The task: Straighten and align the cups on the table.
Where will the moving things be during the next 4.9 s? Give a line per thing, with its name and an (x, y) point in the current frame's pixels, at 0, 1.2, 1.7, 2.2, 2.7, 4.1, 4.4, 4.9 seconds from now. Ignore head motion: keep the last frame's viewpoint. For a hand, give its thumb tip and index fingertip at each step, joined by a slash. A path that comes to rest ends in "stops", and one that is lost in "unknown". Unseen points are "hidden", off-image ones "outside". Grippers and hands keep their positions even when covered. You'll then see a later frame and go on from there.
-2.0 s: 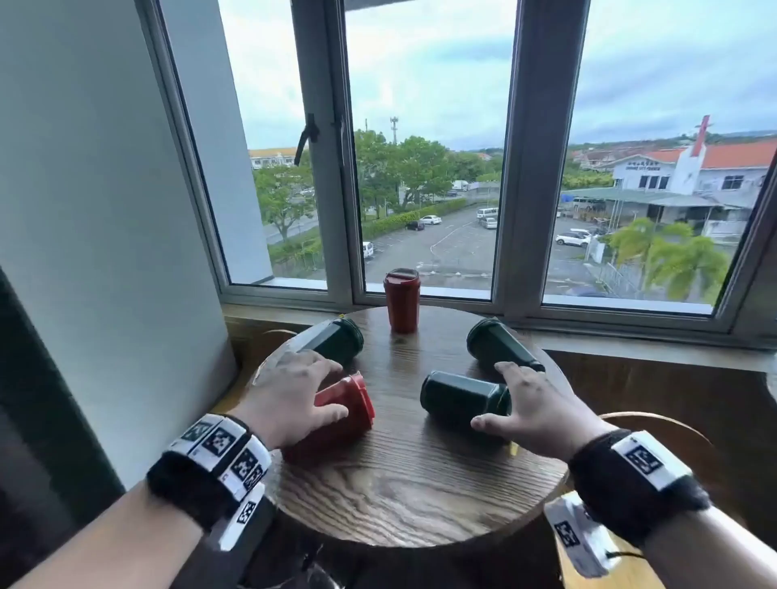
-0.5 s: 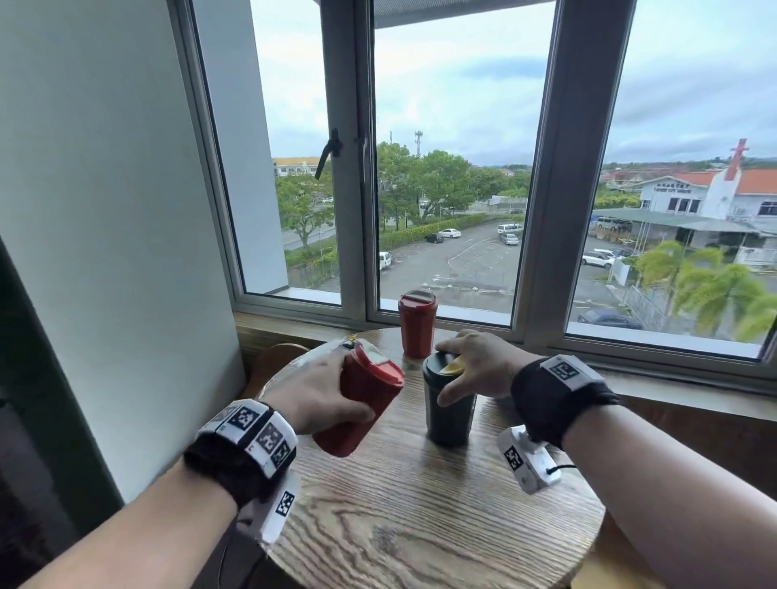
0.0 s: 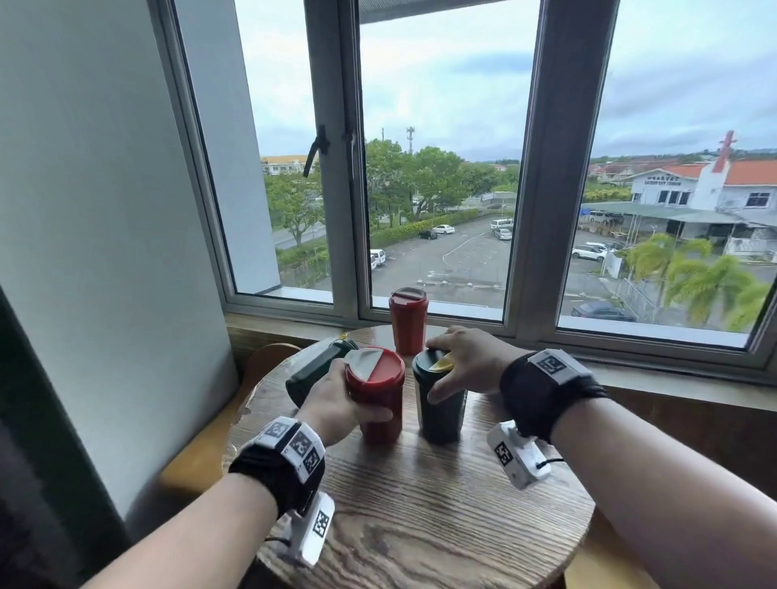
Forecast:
green cup with yellow lid flap: hidden (509, 376) (477, 355) (476, 356) (466, 349) (456, 329) stops
green cup with yellow lid flap: (318, 370) (318, 370) (318, 370) (318, 370) (327, 370) (339, 335) stops
left hand: (389, 421)/(358, 377) (392, 373)/(369, 342) (392, 374)/(370, 341) (337, 318)/(326, 321) (353, 368)/(323, 369) (381, 373)/(371, 337) (389, 383)/(364, 336) (380, 398)/(365, 346)
right hand: (426, 400)/(427, 345) (479, 376)/(501, 374) (471, 367)/(486, 329) (476, 346)/(480, 321) (475, 347)/(479, 320) (417, 382)/(443, 349) (432, 387)/(438, 356) (441, 398)/(431, 351)

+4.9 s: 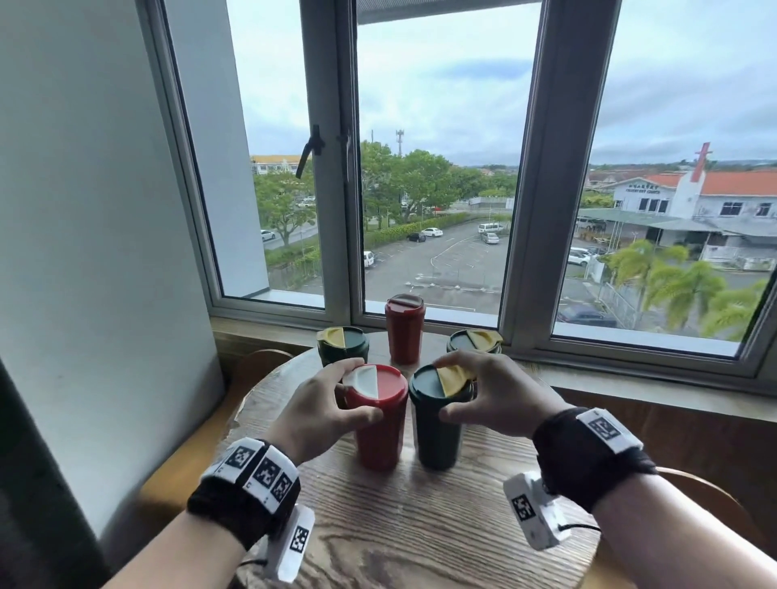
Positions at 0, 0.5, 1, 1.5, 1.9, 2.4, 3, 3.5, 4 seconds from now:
green cup with yellow lid flap: (475, 347) (475, 347) (468, 355) (443, 341) (430, 351) stops
green cup with yellow lid flap: (342, 350) (342, 350) (344, 356) (363, 341) (378, 347) (377, 347) (376, 349) (381, 349) (386, 348)
left hand: (380, 414)/(363, 358) (338, 327)/(329, 316) (334, 335)/(328, 349) (349, 328)/(356, 339) (367, 334)/(363, 352) (363, 339)/(361, 354) (367, 335)/(361, 344) (364, 342)/(362, 333) (364, 344)/(362, 332)
right hand: (444, 414)/(433, 364) (484, 329)/(484, 315) (485, 340)/(489, 349) (461, 327)/(460, 334) (447, 343)/(446, 347) (445, 343)/(445, 347) (444, 330)/(449, 340) (442, 306)/(449, 302) (409, 298)/(410, 302)

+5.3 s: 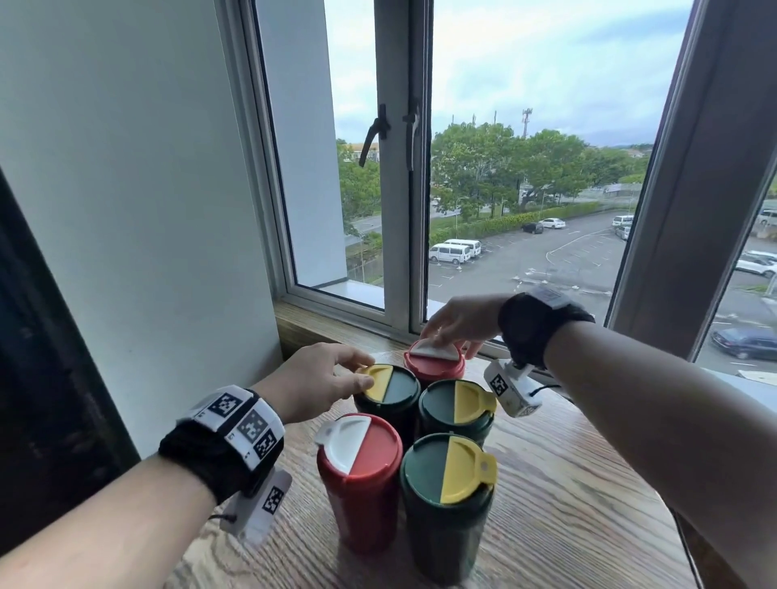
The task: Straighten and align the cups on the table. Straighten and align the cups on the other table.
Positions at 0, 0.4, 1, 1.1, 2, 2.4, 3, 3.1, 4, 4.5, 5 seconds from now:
left hand: (370, 377)/(375, 360) (344, 373)/(343, 372) unknown
right hand: (433, 344)/(422, 342) (462, 339)/(456, 327) unknown

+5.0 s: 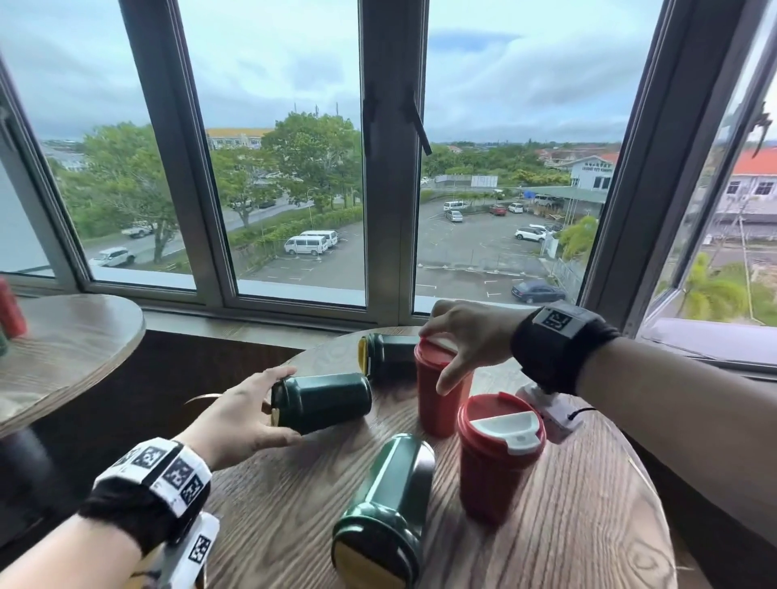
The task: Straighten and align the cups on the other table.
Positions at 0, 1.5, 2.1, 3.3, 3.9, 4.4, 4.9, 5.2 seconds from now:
red cup with gray lid flap: (443, 386) (439, 383) (437, 378) (442, 385) (459, 388) stops
green cup with yellow lid flap: (321, 402) (384, 375) stops
green cup with yellow lid flap: (391, 357) (398, 343) (383, 317) (401, 321) stops
green cup with yellow lid flap: (387, 512) (387, 512) (387, 512) (387, 512) (391, 489) (386, 456) stops
left hand: (298, 443)/(299, 371) (379, 339)/(370, 328) (405, 320)/(399, 300) (418, 523)/(410, 462) (410, 564)/(400, 492) (433, 433)/(425, 400) (428, 450)/(391, 383) (423, 454)/(378, 380)
right hand: (436, 392)/(421, 341) (441, 376)/(433, 328) (441, 375)/(435, 327) (456, 373)/(445, 337) (486, 386)/(471, 347) (497, 458)/(483, 417) (482, 463)/(494, 379) (515, 455)/(495, 383)

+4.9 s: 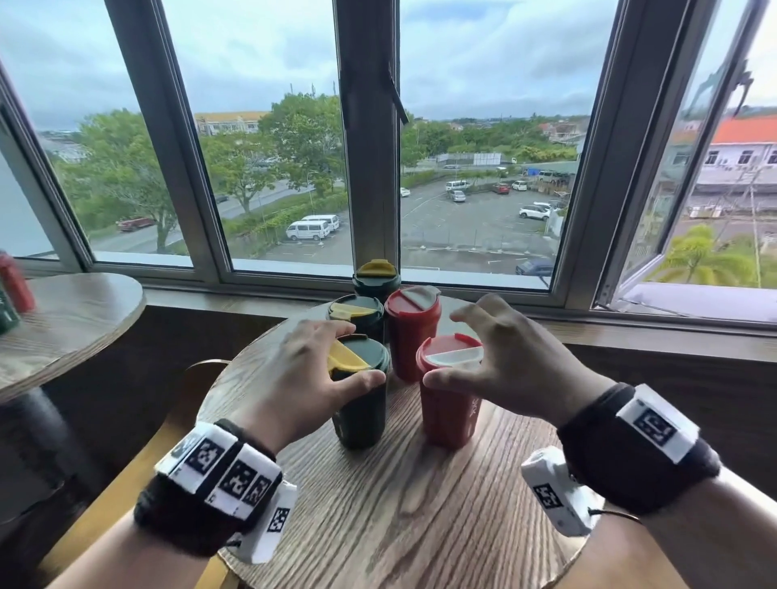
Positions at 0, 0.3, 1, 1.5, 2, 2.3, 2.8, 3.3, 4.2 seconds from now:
red cup with gray lid flap: (413, 330) (413, 330) (413, 330) (413, 330) (413, 330) (413, 330) (409, 309) (418, 312) (426, 317)
left hand: (383, 376)/(357, 327) (382, 382)/(346, 325) (367, 385)/(338, 331) (375, 393)/(351, 334) (341, 305)/(329, 295) (368, 299)/(324, 310) (355, 321)/(350, 310) (358, 329)/(359, 295) (349, 302)/(350, 317)
right hand: (427, 383)/(448, 320) (460, 379)/(449, 323) (456, 395)/(456, 328) (449, 391)/(438, 333) (454, 298)/(454, 289) (433, 310)/(419, 276) (419, 314)/(408, 282) (427, 319)/(419, 291) (450, 300)/(442, 308)

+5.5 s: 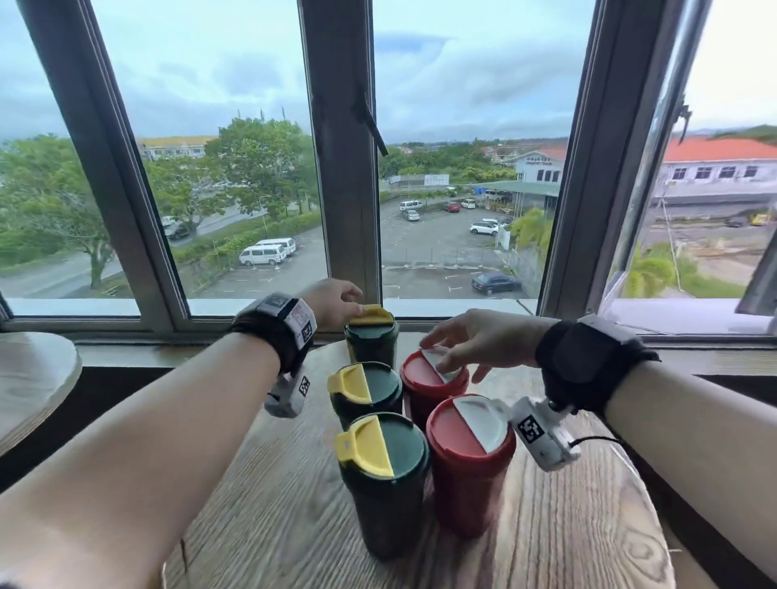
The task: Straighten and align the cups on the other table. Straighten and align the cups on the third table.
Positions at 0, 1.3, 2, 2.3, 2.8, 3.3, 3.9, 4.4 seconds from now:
left hand: (366, 310)/(359, 297) (386, 341)/(374, 347) (353, 341)/(346, 340) outside/(222, 565) unknown
right hand: (439, 366)/(422, 345) (440, 368)/(431, 364) (480, 350)/(489, 351) (591, 493)/(564, 428) unknown

